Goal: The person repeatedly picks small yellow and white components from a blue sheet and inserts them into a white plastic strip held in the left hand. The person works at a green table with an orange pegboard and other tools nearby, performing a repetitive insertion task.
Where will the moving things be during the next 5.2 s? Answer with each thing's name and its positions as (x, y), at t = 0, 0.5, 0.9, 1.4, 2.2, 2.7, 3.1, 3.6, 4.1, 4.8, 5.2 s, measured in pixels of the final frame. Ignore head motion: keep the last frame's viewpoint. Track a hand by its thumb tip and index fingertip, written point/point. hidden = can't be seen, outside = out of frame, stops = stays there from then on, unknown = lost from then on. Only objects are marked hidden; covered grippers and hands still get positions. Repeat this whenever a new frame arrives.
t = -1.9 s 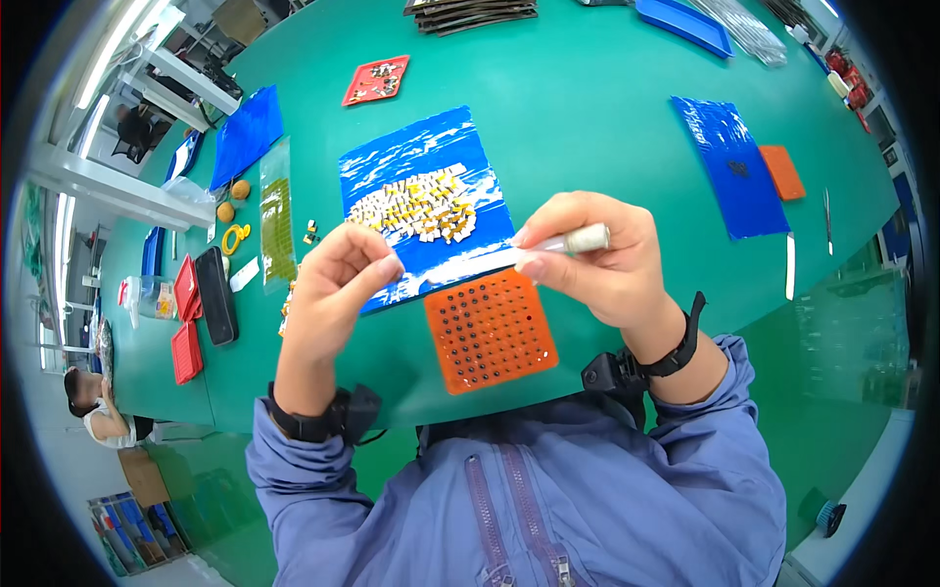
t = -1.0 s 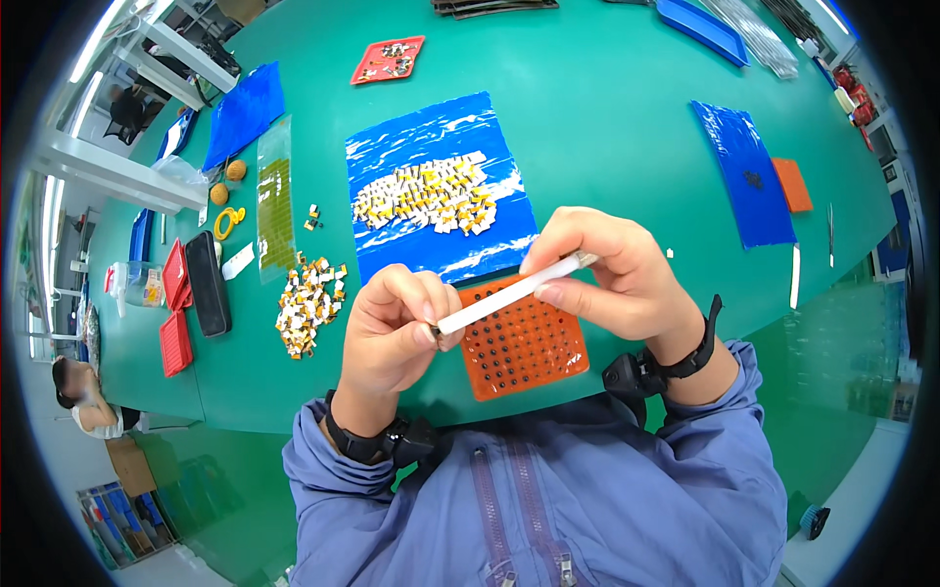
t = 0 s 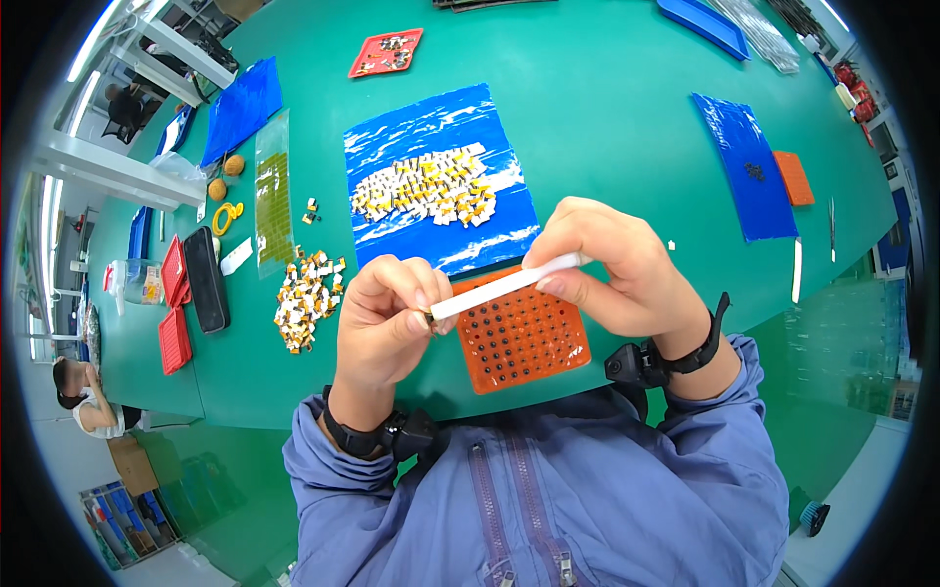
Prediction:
white pen-shaped tool with taped end: (511, 285) (529, 280) (534, 346) (560, 315) (580, 241) (583, 249) (585, 245) (529, 256) (524, 267) (531, 282) (527, 284)
small yellow and white component: (427, 316) (420, 281) (434, 272) hidden hidden hidden hidden hidden hidden hidden hidden
small yellow and white component: hidden hidden hidden hidden hidden hidden hidden (419, 291) (433, 310) (447, 319) (441, 321)
left hand: (422, 318)/(413, 307) (408, 272)/(401, 268) (413, 255)/(412, 253) (362, 233)/(361, 225) (436, 222)/(422, 208) (441, 233)/(431, 225) (439, 241)/(441, 239) (401, 287)/(405, 282) (415, 304)/(420, 297) (439, 316)/(428, 305) (431, 317)/(426, 310)
right hand: (542, 279)/(538, 263) (543, 294)/(549, 275) (505, 360)/(527, 344) (534, 344)/(560, 316) (567, 240)/(585, 240) (569, 250)/(595, 254) (585, 250)/(596, 241) (556, 260)/(549, 238) (551, 267)/(543, 249) (556, 279)/(553, 263) (552, 280)/(549, 269)

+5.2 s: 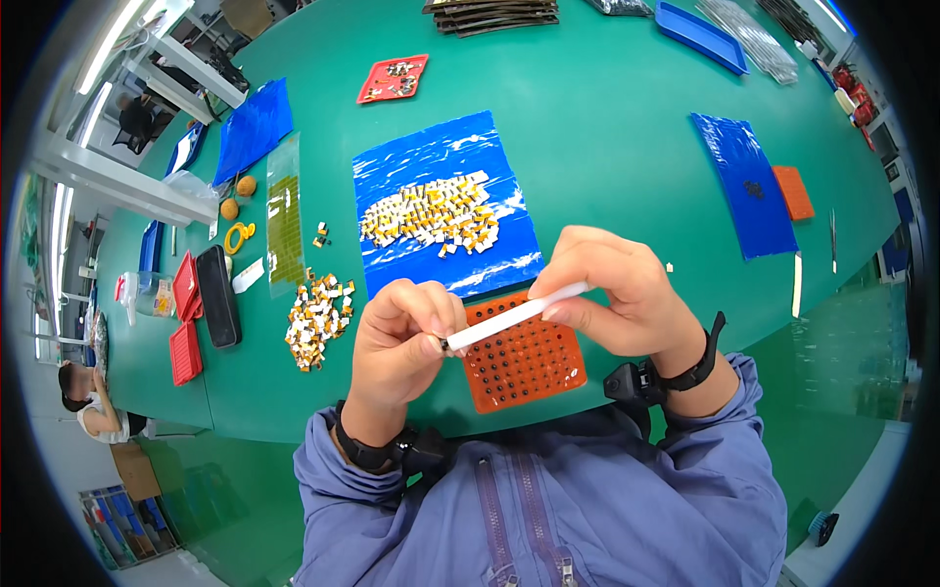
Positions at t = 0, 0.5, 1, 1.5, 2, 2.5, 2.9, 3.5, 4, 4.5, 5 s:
white pen-shaped tool with taped end: (524, 311) (528, 314) (562, 383) (546, 395) (580, 298) (593, 268) (585, 268) (522, 306) (521, 310) (521, 314) (520, 320)
small yellow and white component: (444, 345) (446, 343) (443, 287) hidden hidden hidden hidden hidden hidden hidden hidden
left hand: (435, 342)/(430, 335) (438, 338)/(433, 331) (426, 283)/(423, 283) (464, 286)/(458, 279) (325, 280)/(319, 278) (447, 254)/(438, 242) (447, 259)/(442, 260) (424, 342)/(418, 332) (436, 349)/(429, 340) (436, 354)/(429, 343) (438, 361)/(428, 348)
right hand: (548, 307)/(545, 296) (547, 312)/(543, 302) (534, 405)/(552, 384) (522, 421)/(541, 394) (565, 298)/(578, 289) (581, 264)/(590, 257) (579, 273)/(586, 257) (547, 306)/(545, 285) (546, 300)/(541, 286) (539, 313)/(538, 296) (542, 314)/(539, 299)

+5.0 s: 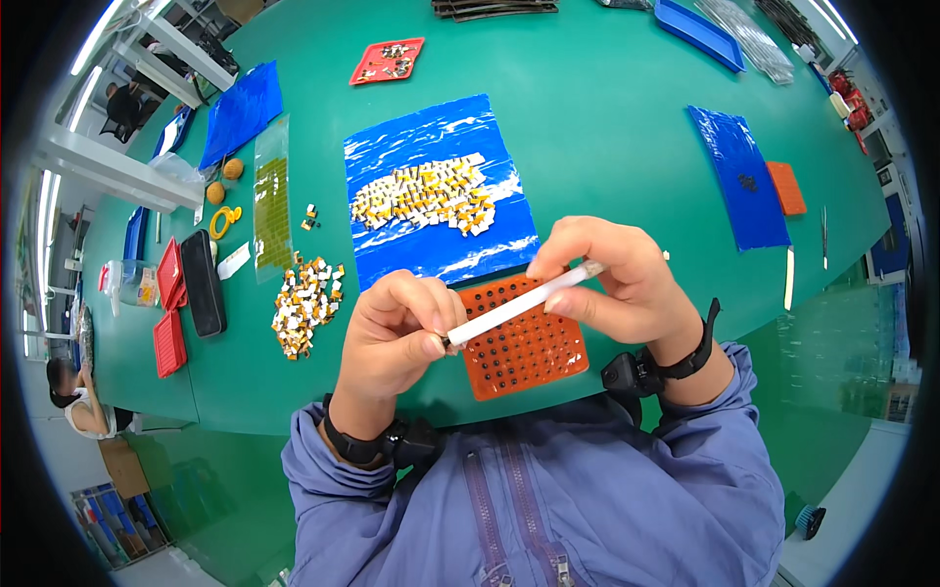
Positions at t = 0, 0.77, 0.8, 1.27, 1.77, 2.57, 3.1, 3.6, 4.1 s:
white pen-shaped tool with taped end: (524, 302) (524, 302) (524, 302) (518, 303) (518, 305) (539, 328) (563, 282) (584, 251) (574, 241)
small yellow and white component: (445, 342) (443, 343) (444, 343) (440, 341) (439, 340) (433, 269) hidden hidden hidden
left hand: (438, 345)/(427, 331) (436, 344)/(425, 330) (436, 344)/(425, 330) (435, 343)/(424, 329) (435, 343)/(423, 329) (417, 265)/(412, 262) (393, 244)/(395, 240) (367, 255)/(362, 247) (417, 226)/(413, 216)
right hand: (547, 295)/(544, 280) (550, 302)/(545, 279) (552, 302)/(546, 280) (544, 297)/(543, 281) (543, 299)/(535, 286) (511, 353)/(532, 327) (536, 308)/(554, 278) (582, 249)/(576, 234) (568, 236)/(561, 229)

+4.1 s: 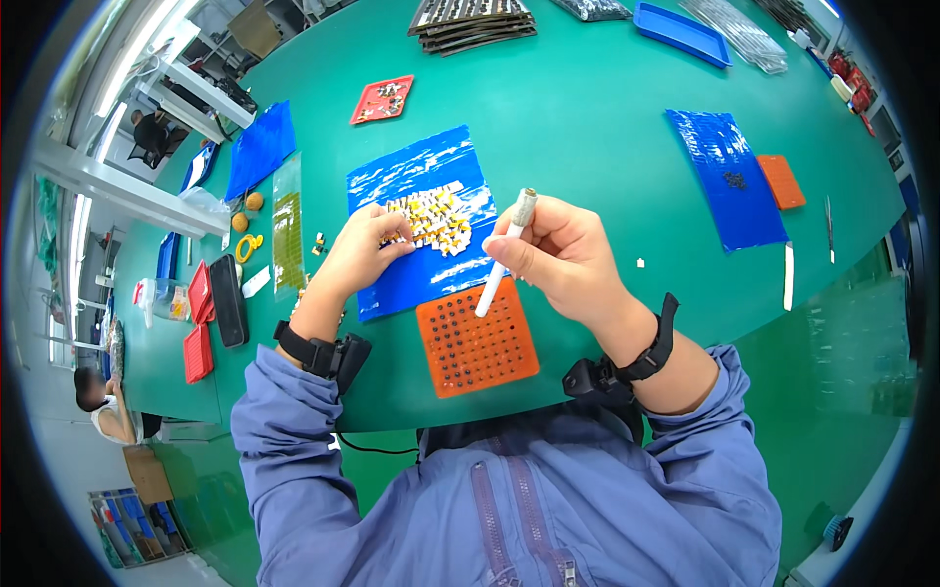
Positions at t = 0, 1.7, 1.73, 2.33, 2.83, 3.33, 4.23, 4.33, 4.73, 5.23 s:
white pen-shaped tool with taped end: (505, 252) (467, 298) (465, 298) (460, 309) (460, 310) (465, 317) (502, 240) (491, 273) (448, 306) (470, 292)
left hand: (408, 249)/(403, 241) (385, 326)/(384, 319) (385, 327)/(384, 320) (389, 342)/(381, 328) (390, 343)/(383, 332) (393, 339)/(386, 330) (392, 277)/(384, 275) (398, 276)/(392, 274) (428, 293)/(425, 288) (430, 293)/(428, 290)
right hand: (497, 248)/(495, 243) (485, 289)/(481, 279) (483, 289)/(480, 281) (476, 300)/(478, 291) (477, 301)/(479, 294) (483, 311)/(481, 306) (501, 257)/(508, 245) (478, 281)/(489, 267) (432, 313)/(453, 307) (452, 299)/(479, 294)

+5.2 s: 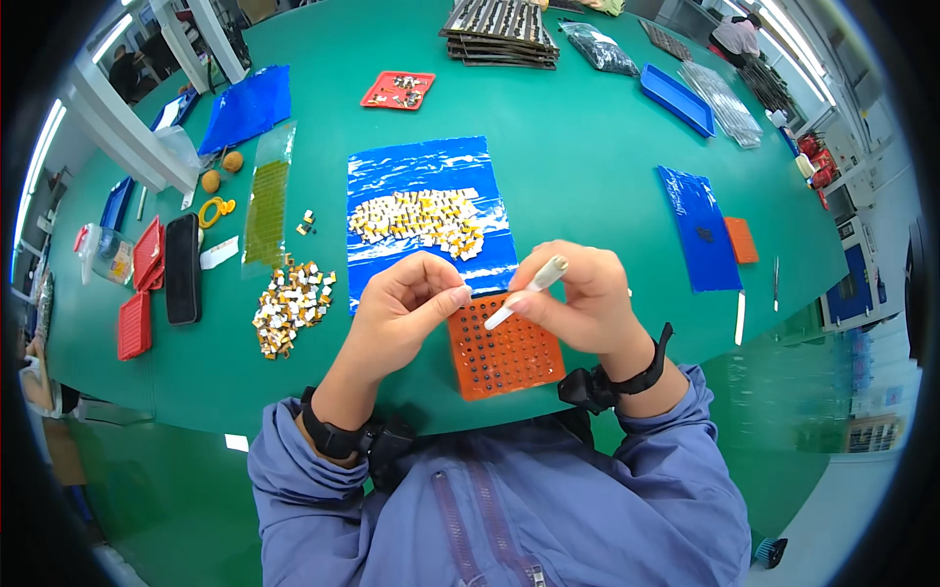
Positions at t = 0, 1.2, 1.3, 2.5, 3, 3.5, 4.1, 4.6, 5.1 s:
white pen-shaped tool with taped end: (526, 293) (544, 261) (548, 262) (510, 293) (507, 299) (506, 301) (511, 303) (506, 302) (506, 290)
small yellow and white component: hidden hidden hidden (439, 320) (442, 325) (439, 327) (441, 332) (436, 327) (426, 295)
left hand: (461, 292)/(458, 288) (421, 247)/(414, 234) (421, 247)/(411, 236) (431, 316)/(420, 311) (434, 320)/(427, 315) (436, 327)/(424, 321) (434, 327)/(422, 320) (429, 323)/(420, 316) (420, 290)/(411, 286)
right hand: (507, 298)/(533, 297) (541, 254)/(541, 250) (542, 259)/(542, 252) (534, 284)/(528, 279) (525, 289)/(527, 285) (526, 297)/(527, 290) stops

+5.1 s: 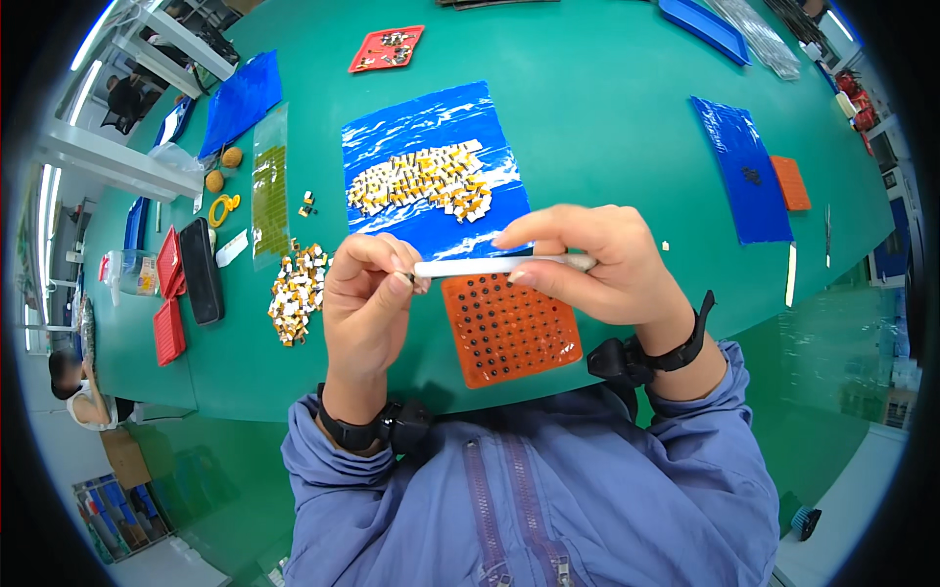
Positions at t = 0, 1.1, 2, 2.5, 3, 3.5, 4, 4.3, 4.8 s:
white pen-shaped tool with taped end: (504, 266) (586, 205) (576, 203) (569, 215) (570, 219) (519, 255) (504, 266) (504, 265) (500, 272)
small yellow and white component: hidden hidden hidden hidden hidden (397, 280) (416, 307) stops
left hand: (403, 275)/(394, 272) (322, 256)/(318, 252) (467, 217)/(455, 208) (421, 247)/(416, 239) (403, 236)/(398, 231) (382, 278)/(383, 272) (404, 302)/(397, 293) stops
right hand: (526, 273)/(525, 262) (562, 209)/(575, 206) (557, 205)/(572, 206) (553, 213)/(567, 216) (554, 222)/(563, 216) (540, 260)/(532, 238) (532, 265)/(526, 248) (532, 259)/(525, 243) (527, 267)/(525, 255)

